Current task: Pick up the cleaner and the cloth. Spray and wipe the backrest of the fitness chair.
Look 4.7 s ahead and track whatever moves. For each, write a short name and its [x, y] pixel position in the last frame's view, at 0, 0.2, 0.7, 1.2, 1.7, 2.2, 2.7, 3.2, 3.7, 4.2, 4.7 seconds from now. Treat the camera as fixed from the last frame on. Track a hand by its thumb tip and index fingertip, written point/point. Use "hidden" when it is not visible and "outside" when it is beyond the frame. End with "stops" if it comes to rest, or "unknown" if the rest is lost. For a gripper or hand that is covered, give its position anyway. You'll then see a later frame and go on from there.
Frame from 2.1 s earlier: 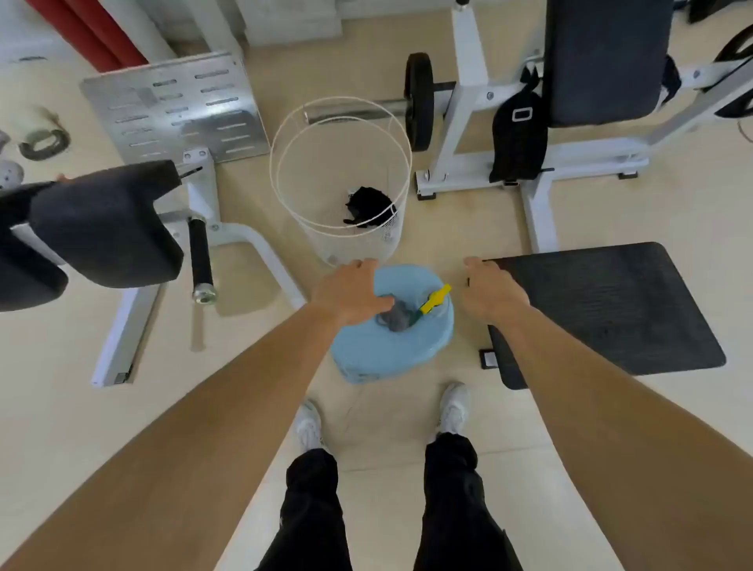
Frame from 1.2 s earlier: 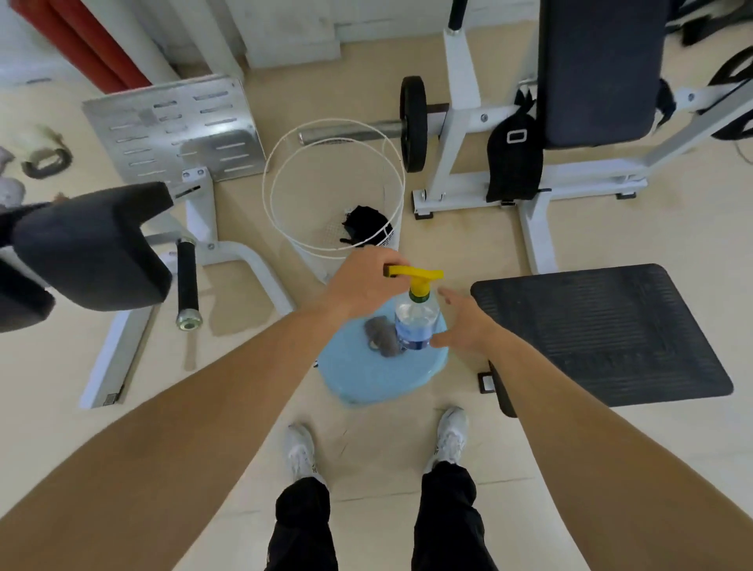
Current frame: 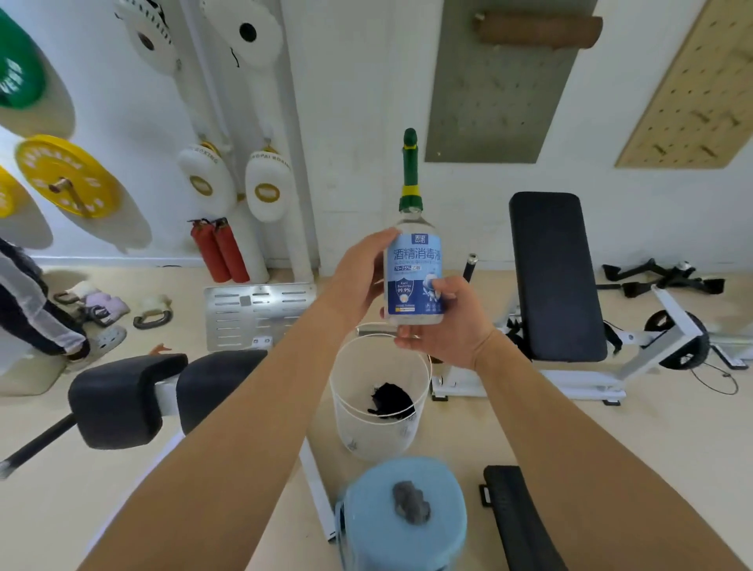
spray bottle with blue label and yellow-green trigger: [413, 253] [411, 244] [395, 256] [383, 293] [379, 359] [370, 466] [365, 484] [249, 472] [88, 482] [47, 480] [57, 490]
grey cloth: [411, 503] [411, 503] [411, 503] [411, 503] [411, 503] [411, 503] [400, 506] [303, 424] [171, 398] [120, 395] [112, 393]
left hand: [397, 235]/[411, 247] [393, 224]/[407, 237] [395, 239]/[370, 232] [386, 244]/[387, 216] [399, 332]/[388, 305] [382, 440]/[378, 418] [384, 460]/[379, 438] [282, 441]/[287, 417] [125, 437]/[128, 420] [75, 447]/[79, 430] [79, 456]/[86, 442]
right hand: [424, 288]/[389, 290] [420, 283]/[384, 285] [393, 288]/[406, 274] [410, 299]/[362, 335] [417, 368]/[414, 377] [419, 479]/[423, 465] [400, 504]/[398, 498] [302, 427]/[300, 423] [175, 389]/[186, 385] [126, 394]/[134, 389] [117, 399]/[121, 386]

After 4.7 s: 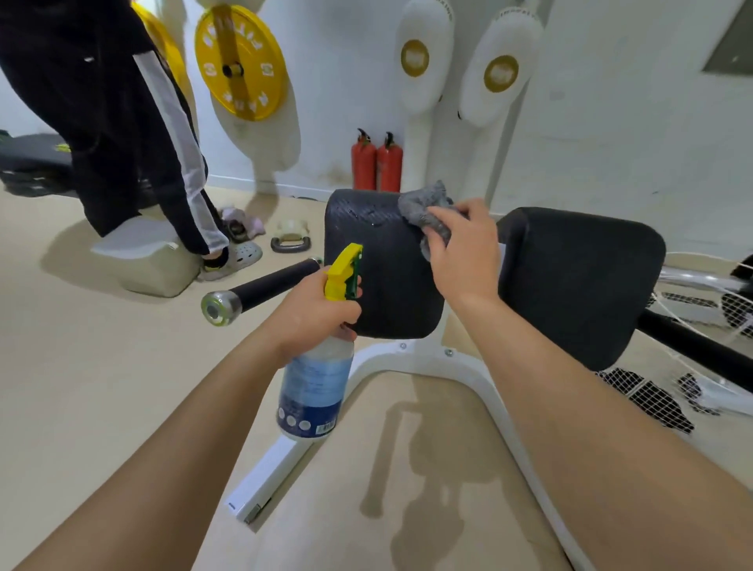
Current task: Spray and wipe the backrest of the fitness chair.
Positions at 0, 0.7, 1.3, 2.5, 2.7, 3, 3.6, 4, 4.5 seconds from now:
spray bottle with blue label and yellow-green trigger: [320, 367] [301, 390] [279, 397] [291, 414] [319, 399] [345, 404] [426, 392] [393, 395] [368, 397]
grey cloth: [425, 210] [371, 207] [342, 184] [353, 275] [384, 214] [406, 339] [546, 253] [456, 227] [461, 213]
left hand: [353, 315]/[360, 296] [331, 335]/[337, 314] [302, 344]/[310, 316] [320, 363]/[318, 346] [344, 346]/[338, 338] [379, 349]/[382, 324] [466, 330]/[452, 316] [421, 329]/[419, 310] [401, 330]/[396, 313]
right hand: [428, 224]/[430, 206] [390, 226]/[392, 194] [376, 214]/[361, 183] [401, 296]/[374, 279] [427, 249]/[408, 219] [429, 388]/[407, 348] [541, 279]/[542, 247] [438, 266]/[452, 231] [445, 233]/[467, 202]

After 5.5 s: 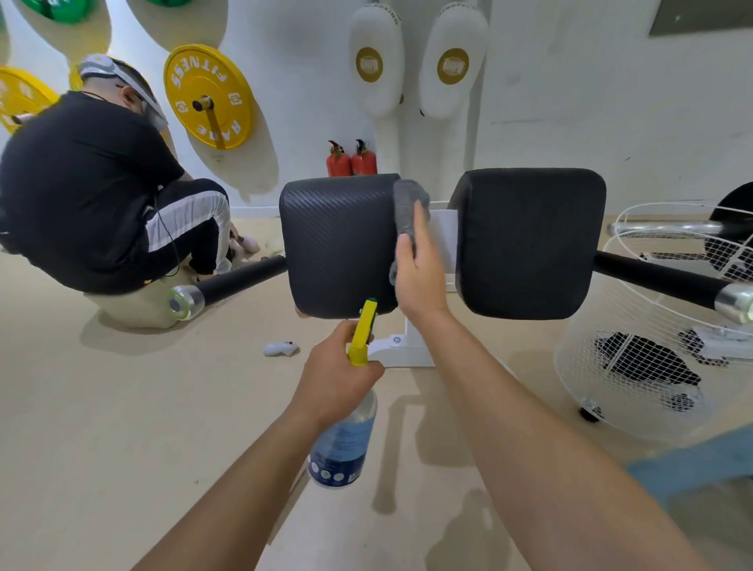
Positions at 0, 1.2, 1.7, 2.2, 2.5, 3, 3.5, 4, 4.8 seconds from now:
spray bottle with blue label and yellow-green trigger: [347, 421] [317, 418] [331, 437] [310, 447] [255, 456] [292, 444] [261, 448] [281, 439] [244, 431]
grey cloth: [408, 212] [386, 239] [415, 353] [396, 304] [310, 323] [400, 247] [351, 300] [329, 287] [324, 321]
left hand: [377, 364]/[375, 335] [340, 361]/[337, 336] [362, 390]/[365, 355] [329, 400]/[329, 368] [280, 403]/[276, 371] [311, 395]/[309, 364] [281, 397]/[278, 366] [296, 391]/[294, 362] [259, 376]/[256, 350]
right hand: [405, 234]/[421, 204] [396, 282]/[390, 235] [424, 349]/[414, 337] [394, 302]/[394, 293] [320, 316]/[305, 318] [394, 277]/[407, 246] [363, 330]/[336, 304] [350, 316]/[314, 297] [350, 350]/[324, 333]

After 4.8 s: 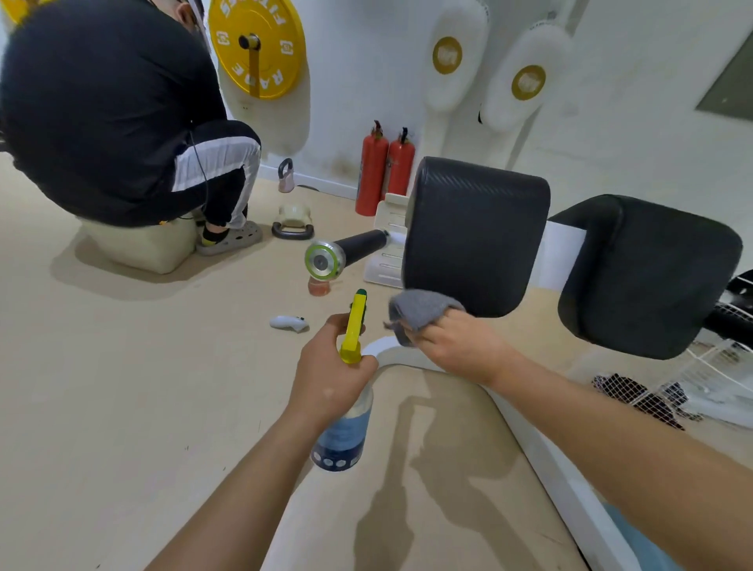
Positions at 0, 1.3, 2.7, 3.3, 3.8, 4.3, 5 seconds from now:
spray bottle with blue label and yellow-green trigger: [346, 414] [354, 396] [365, 418] [394, 421] [446, 414] [502, 347] outside
grey cloth: [418, 311] [391, 247] [487, 314] [428, 323] [477, 300] [553, 249] [589, 132]
left hand: [367, 357]/[366, 328] [378, 348]/[379, 326] [383, 364]/[386, 344] [416, 368]/[412, 343] [464, 362]/[466, 336] [527, 283]/[522, 254] outside
right hand: [439, 347]/[417, 323] [403, 246]/[408, 236] [487, 325]/[480, 327] [445, 317]/[444, 327] [494, 311]/[492, 302] [561, 228]/[562, 225] [649, 82]/[630, 116]

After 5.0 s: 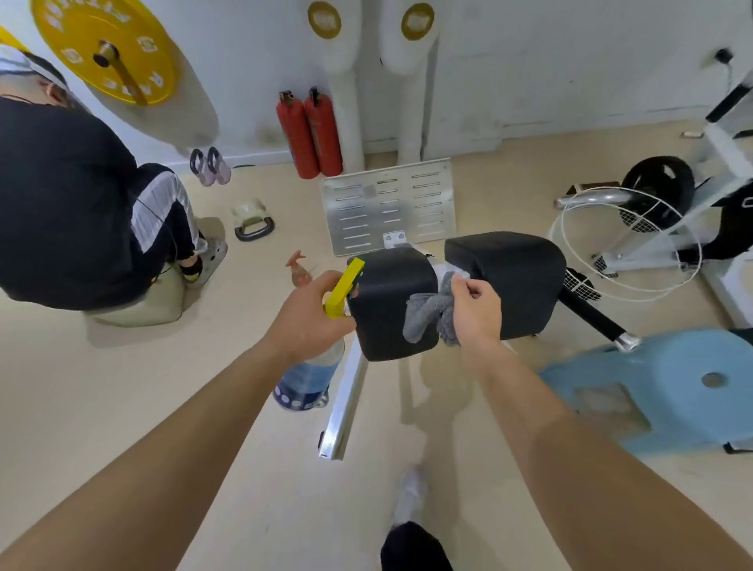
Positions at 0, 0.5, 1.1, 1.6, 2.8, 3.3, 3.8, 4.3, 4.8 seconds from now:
spray bottle with blue label and yellow-green trigger: [313, 363] [295, 313] [272, 280] [267, 277] [278, 274] [273, 253] [293, 244] [293, 224] [306, 229]
grey cloth: [432, 313] [428, 282] [393, 254] [402, 254] [414, 228] [348, 252] [350, 254] [354, 250] [380, 244]
left hand: [350, 321]/[354, 294] [339, 302]/[352, 280] [313, 274]/[327, 268] [302, 267]/[318, 261] [306, 269]/[321, 263] [303, 248]/[321, 246] [321, 241]/[334, 235] [319, 221]/[335, 222] [335, 232]/[350, 226]
right hand: [457, 277]/[456, 283] [432, 279]/[433, 280] [392, 264]/[405, 254] [409, 262]/[415, 253] [420, 227]/[428, 222] [354, 258]/[356, 254] [366, 258]/[365, 259] [363, 259]/[362, 260] [381, 259]/[383, 253]

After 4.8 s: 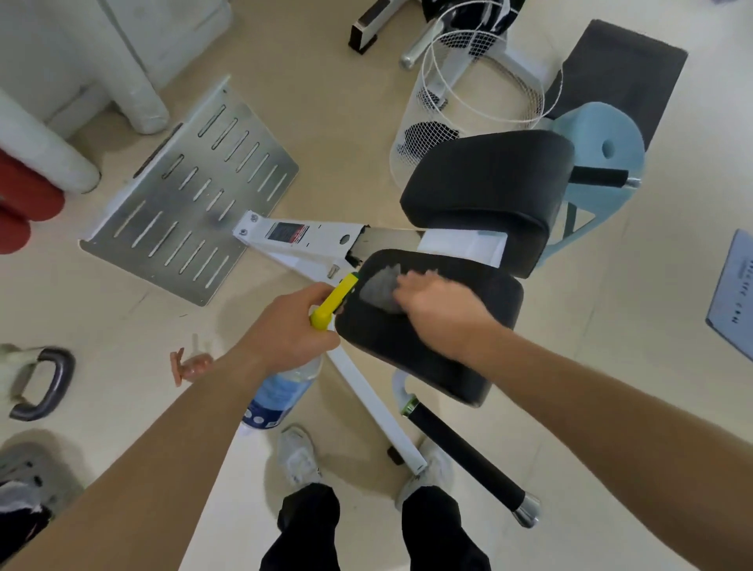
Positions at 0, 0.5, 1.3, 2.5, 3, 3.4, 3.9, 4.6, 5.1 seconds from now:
spray bottle with blue label and yellow-green trigger: [289, 379] [355, 361] [320, 308] [313, 284] [340, 246] [394, 225] [424, 187] [348, 175] [314, 177]
grey cloth: [385, 288] [545, 261] [404, 246] [390, 243] [458, 248] [561, 317] [553, 319] [519, 253] [436, 238]
left hand: [332, 337]/[345, 311] [408, 333]/[427, 310] [365, 278]/[373, 263] [356, 274]/[362, 257] [379, 244]/[405, 233] [433, 237]/[460, 236] [453, 217]/[473, 233] [385, 205]/[393, 205] [354, 189]/[372, 195]
right hand: [414, 307]/[398, 295] [570, 276]/[563, 259] [388, 272]/[380, 275] [400, 241]/[395, 251] [468, 250]/[484, 272] [564, 300]/[554, 300] [574, 297]/[557, 310] [532, 237]/[520, 233] [403, 244]/[403, 247]

